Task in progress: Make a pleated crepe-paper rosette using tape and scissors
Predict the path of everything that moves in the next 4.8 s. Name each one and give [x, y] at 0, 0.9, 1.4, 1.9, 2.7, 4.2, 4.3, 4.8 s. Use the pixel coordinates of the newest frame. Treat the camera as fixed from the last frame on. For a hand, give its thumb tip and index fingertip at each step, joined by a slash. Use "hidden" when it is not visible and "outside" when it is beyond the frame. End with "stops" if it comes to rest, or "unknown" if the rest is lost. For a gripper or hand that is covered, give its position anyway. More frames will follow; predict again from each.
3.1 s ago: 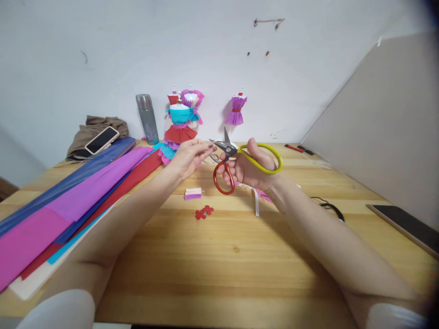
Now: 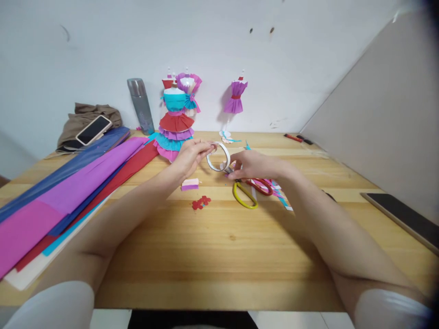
white tape roll: [218, 156] [223, 160] [226, 179] [226, 189] stops
left hand: [214, 145]/[207, 147] [209, 141]/[206, 143] [208, 138]/[207, 139] [219, 150]/[214, 152] [220, 150]/[216, 153] [219, 138]/[217, 149] [221, 142]/[219, 151] [223, 145]/[220, 156]
right hand: [227, 178]/[230, 172] [226, 162]/[232, 162] [236, 179]/[232, 178] unknown

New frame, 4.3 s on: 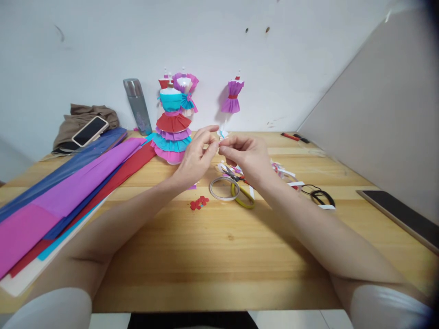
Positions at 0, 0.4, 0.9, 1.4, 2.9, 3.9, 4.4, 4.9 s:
left hand: [218, 142]/[216, 151] [220, 145]/[217, 156] [215, 142]/[214, 151] [216, 145]/[217, 151] [212, 157]/[227, 146] unknown
right hand: [212, 148]/[220, 148] [212, 146]/[223, 151] [219, 150]/[221, 146] [225, 143]/[230, 145] [233, 148]/[238, 150] [221, 163]/[225, 163] stops

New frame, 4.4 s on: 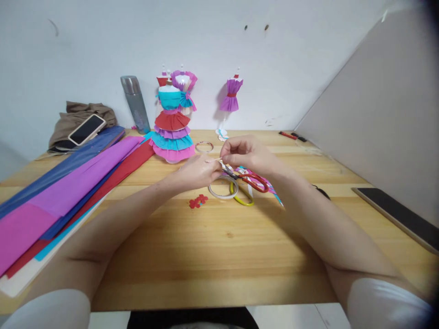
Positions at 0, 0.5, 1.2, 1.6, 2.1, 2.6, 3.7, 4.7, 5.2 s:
right hand: [221, 163]/[226, 163] [219, 163]/[223, 162] [225, 158]/[212, 156] [221, 155]/[217, 157] [194, 188]/[191, 178] [192, 186]/[191, 182] [191, 184]/[191, 184] [193, 178]/[194, 180] [192, 178]/[192, 179]

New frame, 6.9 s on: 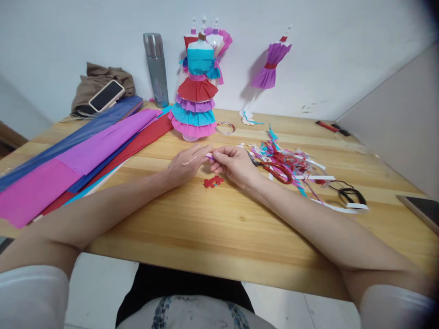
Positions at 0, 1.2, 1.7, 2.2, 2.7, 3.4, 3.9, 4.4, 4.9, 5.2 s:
right hand: [207, 153]/[210, 158] [204, 156]/[210, 154] [204, 157]/[210, 154] [204, 160]/[208, 155] [206, 156]/[209, 155] [206, 151]/[211, 157] [209, 148]/[213, 156] [211, 148]/[215, 151] [212, 156]/[215, 157] [215, 151]/[219, 154]

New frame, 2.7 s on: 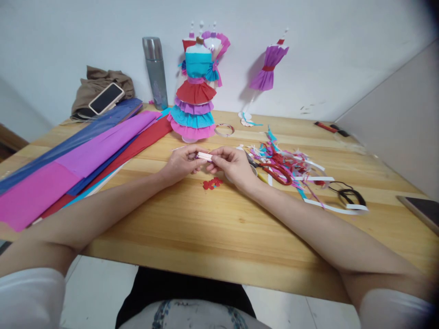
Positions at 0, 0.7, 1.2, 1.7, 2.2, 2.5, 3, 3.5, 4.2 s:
small pale crepe-paper strip: [205, 155] [206, 155] [208, 154] [212, 152] [210, 157] [213, 149] [208, 155] [211, 151] [222, 143]
right hand: [205, 158]/[208, 157] [205, 153]/[210, 159] [208, 150]/[212, 158] [210, 150]/[214, 153] [211, 158]/[214, 159] [213, 153]/[217, 156] [208, 157]/[211, 159] [211, 156]/[215, 159] [220, 147]/[224, 148]

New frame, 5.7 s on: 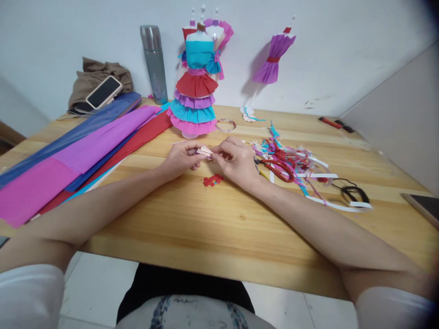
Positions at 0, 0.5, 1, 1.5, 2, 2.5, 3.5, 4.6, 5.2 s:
small pale crepe-paper strip: [206, 150] [208, 151] [209, 151] [217, 138] [208, 152] [207, 151] [205, 151] hidden hidden
left hand: [212, 157]/[209, 153] [212, 158]/[208, 152] [210, 158]/[208, 152] [210, 157]/[208, 152] [212, 158]/[209, 152] [210, 158]/[209, 153] [211, 154]/[207, 154] [206, 158]/[208, 158] [201, 159]/[200, 161]
right hand: [212, 154]/[212, 158] [208, 157]/[215, 157] [210, 158]/[214, 158] [216, 146]/[224, 146] [209, 158]/[217, 156] [208, 157]/[216, 157] [205, 155]/[210, 153] [206, 159]/[204, 161] [206, 163]/[206, 160]

